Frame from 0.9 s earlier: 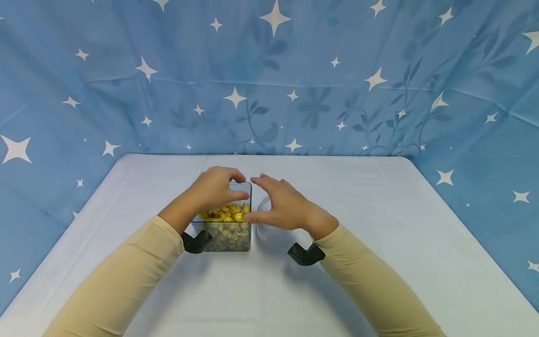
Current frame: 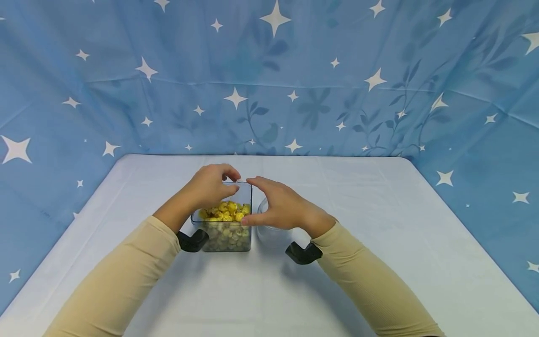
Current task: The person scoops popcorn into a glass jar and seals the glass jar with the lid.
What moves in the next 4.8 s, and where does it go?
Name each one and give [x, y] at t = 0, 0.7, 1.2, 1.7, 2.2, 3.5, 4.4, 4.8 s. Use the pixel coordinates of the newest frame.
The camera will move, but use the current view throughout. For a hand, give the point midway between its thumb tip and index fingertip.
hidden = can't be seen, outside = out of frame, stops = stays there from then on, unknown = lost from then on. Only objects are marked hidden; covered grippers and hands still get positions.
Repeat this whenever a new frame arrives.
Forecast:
translucent plastic scoop: hidden [226, 197] [221, 195] [213, 198] [208, 199] [209, 207] stops
left hand: [243, 185] [245, 182] [235, 176] [219, 176] [212, 180] [201, 193] [196, 192] [195, 195]

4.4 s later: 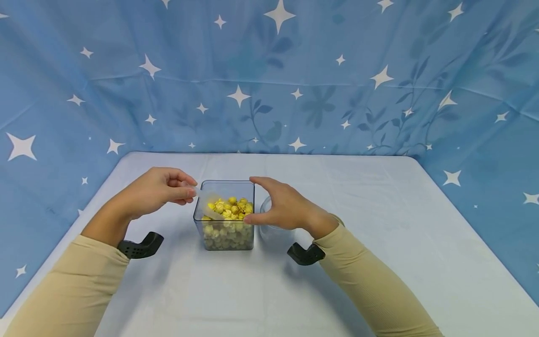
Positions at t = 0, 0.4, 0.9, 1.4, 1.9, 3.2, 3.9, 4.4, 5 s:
translucent plastic scoop: [210, 206] [210, 206] [210, 206] [209, 202] [211, 202] [205, 192] [222, 191] [235, 192] [245, 191]
left hand: [199, 191] [198, 194] [193, 195] [191, 194] [187, 191] [178, 185] [195, 183] [208, 183] [220, 181]

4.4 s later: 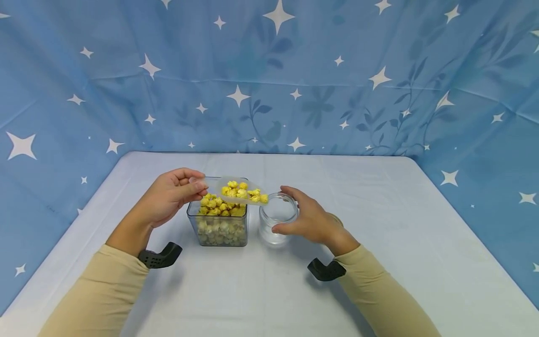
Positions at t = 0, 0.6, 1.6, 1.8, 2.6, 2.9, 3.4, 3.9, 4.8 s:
translucent plastic scoop: [234, 191] [244, 190] [249, 189] [252, 190] [252, 190] [249, 190] [221, 183] [191, 186] [195, 182]
left hand: [208, 182] [220, 180] [234, 175] [237, 175] [237, 177] [232, 176] [200, 171] [159, 175] [175, 166]
right hand: [280, 207] [281, 207] [281, 207] [281, 207] [282, 207] [281, 208] [281, 208] [268, 200] [242, 196]

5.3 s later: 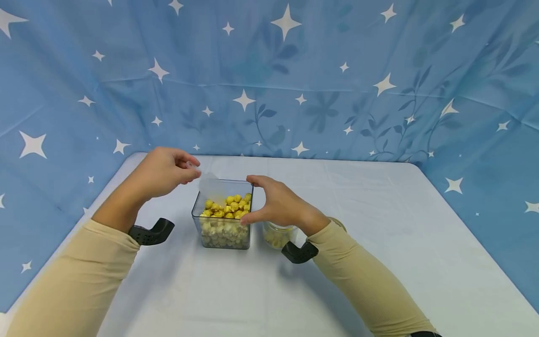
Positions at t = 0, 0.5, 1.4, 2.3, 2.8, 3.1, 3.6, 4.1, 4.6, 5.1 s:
translucent plastic scoop: [210, 188] [212, 197] [213, 200] [212, 202] [215, 203] [218, 204] [215, 203] [216, 201] [217, 202] [216, 197]
left hand: [204, 171] [207, 179] [207, 184] [201, 188] [205, 188] [209, 189] [203, 188] [199, 186] [197, 187] [193, 183]

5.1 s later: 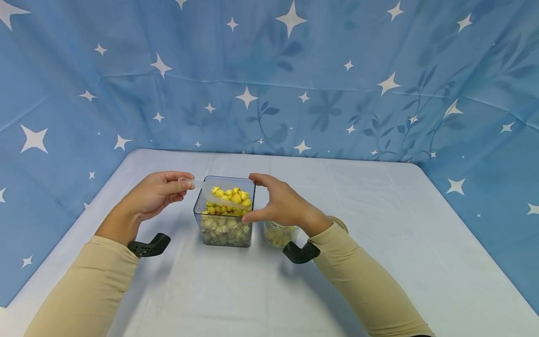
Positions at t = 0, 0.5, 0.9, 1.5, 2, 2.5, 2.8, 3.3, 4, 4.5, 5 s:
translucent plastic scoop: [218, 195] [216, 188] [220, 182] [238, 184] [247, 187] [255, 189] [257, 190] [261, 191] [263, 190] [261, 190] [245, 188]
left hand: [196, 181] [190, 176] [193, 172] [212, 172] [222, 174] [231, 176] [236, 176] [242, 175] [245, 174] [241, 175] [221, 176]

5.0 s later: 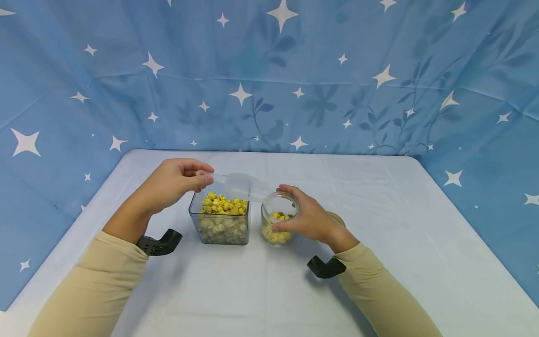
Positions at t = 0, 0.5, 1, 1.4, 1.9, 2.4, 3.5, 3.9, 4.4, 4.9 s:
translucent plastic scoop: [240, 186] [210, 176] [199, 186] [197, 189] [210, 197] [215, 204] [211, 201] [216, 202] [213, 197] [217, 193]
left hand: [215, 175] [181, 165] [177, 163] [188, 164] [212, 174] [212, 190] [199, 186] [204, 187] [198, 181] [195, 178]
right hand: [278, 206] [269, 193] [244, 194] stops

